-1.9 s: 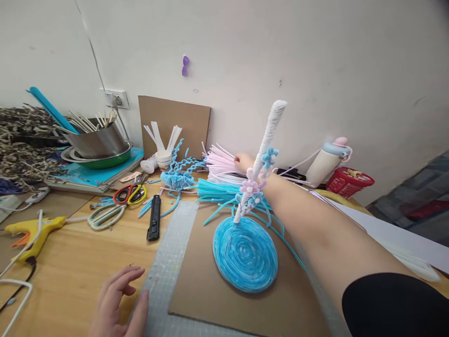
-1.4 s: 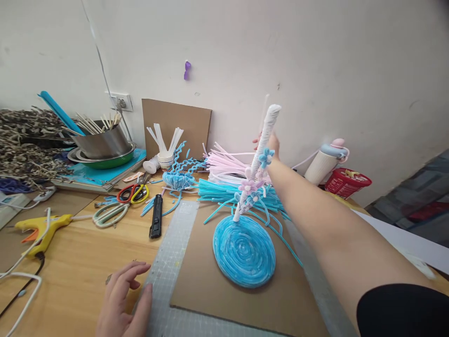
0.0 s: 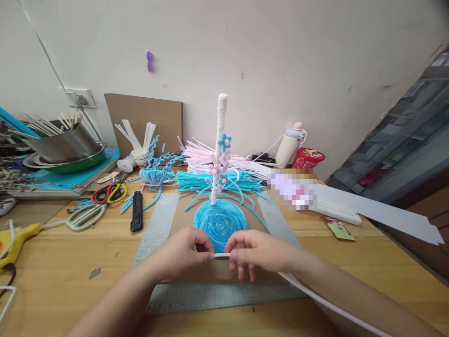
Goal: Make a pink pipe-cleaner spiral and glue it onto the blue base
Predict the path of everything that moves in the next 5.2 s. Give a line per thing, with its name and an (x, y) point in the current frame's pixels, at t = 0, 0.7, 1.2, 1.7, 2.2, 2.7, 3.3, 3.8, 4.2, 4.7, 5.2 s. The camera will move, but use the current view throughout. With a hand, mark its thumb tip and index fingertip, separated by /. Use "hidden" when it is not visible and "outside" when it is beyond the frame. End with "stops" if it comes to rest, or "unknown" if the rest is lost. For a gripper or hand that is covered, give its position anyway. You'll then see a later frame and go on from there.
pale pink pipe cleaner: (291, 279) (271, 278) (260, 275) (260, 279) (263, 277) (264, 277) (255, 270) (250, 273) (248, 273) (253, 273) (252, 271)
left hand: (212, 255)/(211, 260) (224, 227)/(219, 234) (222, 234)/(222, 240) (224, 231)/(221, 237) (226, 231)/(224, 238) (217, 237)/(220, 240) (222, 230)/(221, 234) (223, 228)/(225, 235) (223, 232)/(224, 233) (222, 235)/(226, 238) (224, 239)/(229, 239)
right hand: (230, 254)/(231, 255) (225, 231)/(226, 239) (227, 241)/(228, 246) (225, 236)/(225, 245) (226, 240)/(225, 248) (222, 235)/(226, 245) (225, 234)/(227, 242) (221, 235)/(223, 241) (223, 231)/(227, 237) (223, 238)/(225, 243) (224, 238)/(228, 245)

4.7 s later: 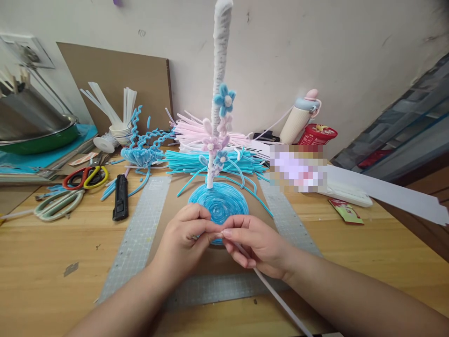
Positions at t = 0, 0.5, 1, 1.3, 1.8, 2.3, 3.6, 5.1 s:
pale pink pipe cleaner: (259, 275) (257, 272) (253, 270) (253, 271) (256, 268) (254, 269) (255, 267) (257, 265)
left hand: (219, 227)/(224, 231) (222, 231)/(228, 232) (218, 218)/(220, 222) (221, 218)/(221, 225) (214, 225)/(218, 233) (225, 229)/(223, 231) (217, 222)/(219, 228) (216, 226)/(220, 231)

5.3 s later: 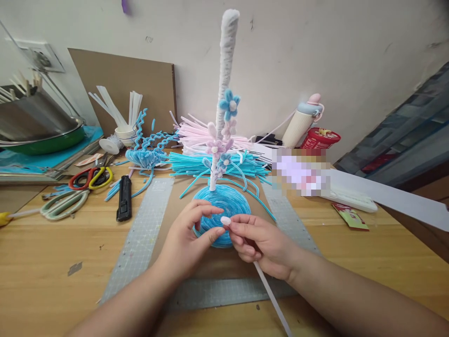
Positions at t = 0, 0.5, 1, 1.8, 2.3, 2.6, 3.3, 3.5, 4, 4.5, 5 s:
pale pink pipe cleaner: (257, 267) (250, 270) (256, 270) (250, 267) (264, 268) (267, 265) (251, 268) (254, 269) (282, 239) (253, 199) (247, 194)
left hand: (222, 226)/(224, 220) (220, 219)/(221, 227) (219, 223)/(221, 231) (224, 219)/(222, 228) (221, 229)/(223, 236) (221, 228)/(222, 232) (225, 221)/(222, 232) (225, 224)/(222, 233) (221, 217)/(219, 228) (226, 229)/(225, 240) (223, 229)/(223, 235)

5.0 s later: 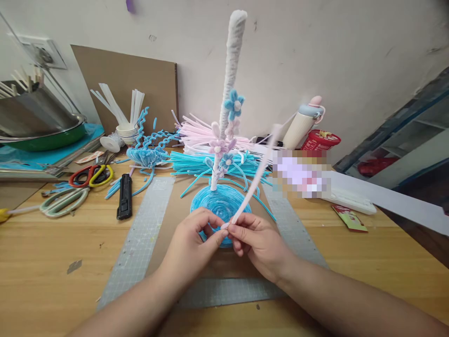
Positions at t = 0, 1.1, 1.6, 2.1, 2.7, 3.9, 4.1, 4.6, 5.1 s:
pale pink pipe cleaner: (249, 194) (247, 218) (214, 208) (223, 234) (213, 255) (229, 241) (244, 222) (240, 216) (239, 226)
left hand: (225, 229)/(224, 234) (219, 236)/(218, 245) (222, 238)/(230, 240) (216, 235)/(224, 238) (229, 237)/(225, 247) (218, 215)/(218, 214) (225, 219)/(223, 219) (233, 226)/(231, 233) (227, 233)/(221, 243)
right hand: (228, 225)/(229, 230) (223, 234)/(225, 242) (225, 249)/(234, 256) (227, 240)/(236, 249) (226, 235)/(234, 242) (217, 239)/(221, 231) (228, 223)/(230, 228) (233, 221)/(233, 224) (229, 232)/(233, 238)

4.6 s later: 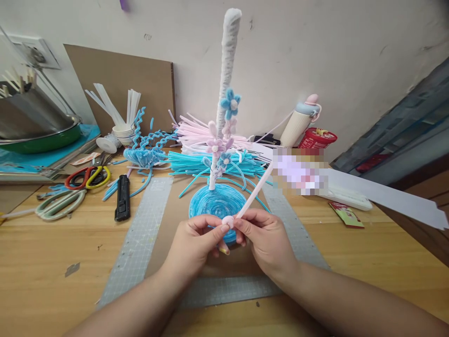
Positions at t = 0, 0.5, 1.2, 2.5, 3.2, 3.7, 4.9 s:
pale pink pipe cleaner: (239, 215) (238, 225) (236, 224) (227, 240) (227, 232) (221, 222) (226, 232)
left hand: (232, 225)/(230, 232) (226, 232)/(220, 242) (229, 236)/(220, 246) (219, 236)/(222, 243) (233, 231)/(223, 239) (220, 217)/(218, 229) (225, 236)/(217, 248)
right hand: (232, 220)/(232, 223) (228, 231)/(232, 237) (225, 232)/(228, 240) (224, 242)/(239, 253) (226, 226)/(230, 245) (217, 235)/(217, 233) (224, 235)/(227, 246)

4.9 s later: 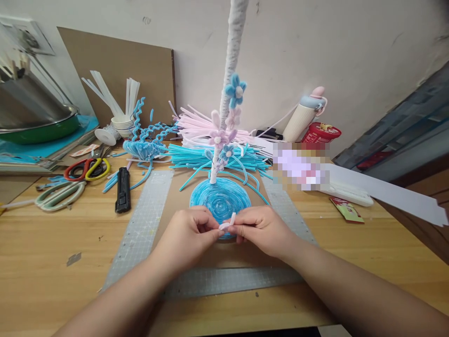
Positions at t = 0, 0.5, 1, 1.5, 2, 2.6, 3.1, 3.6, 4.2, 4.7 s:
pale pink pipe cleaner: (227, 225) (227, 240) (226, 251) (230, 227) (229, 232) (230, 225) (229, 223) (230, 214) (230, 221) (225, 219)
left hand: (226, 229)/(218, 240) (225, 244)/(216, 255) (227, 237)/(230, 244) (225, 226)/(226, 234) (222, 222)/(225, 226) (224, 222)/(220, 232) (226, 226)/(227, 235) (226, 217)/(231, 230) (230, 224)/(225, 232) (224, 221)/(223, 230)
right hand: (225, 228)/(228, 239) (223, 248)/(235, 254) (223, 255)/(237, 261) (230, 226)/(236, 234) (226, 238)/(235, 243) (227, 227)/(236, 238) (227, 225)/(235, 238) (230, 216)/(231, 226) (228, 222)/(232, 232) (224, 221)/(229, 231)

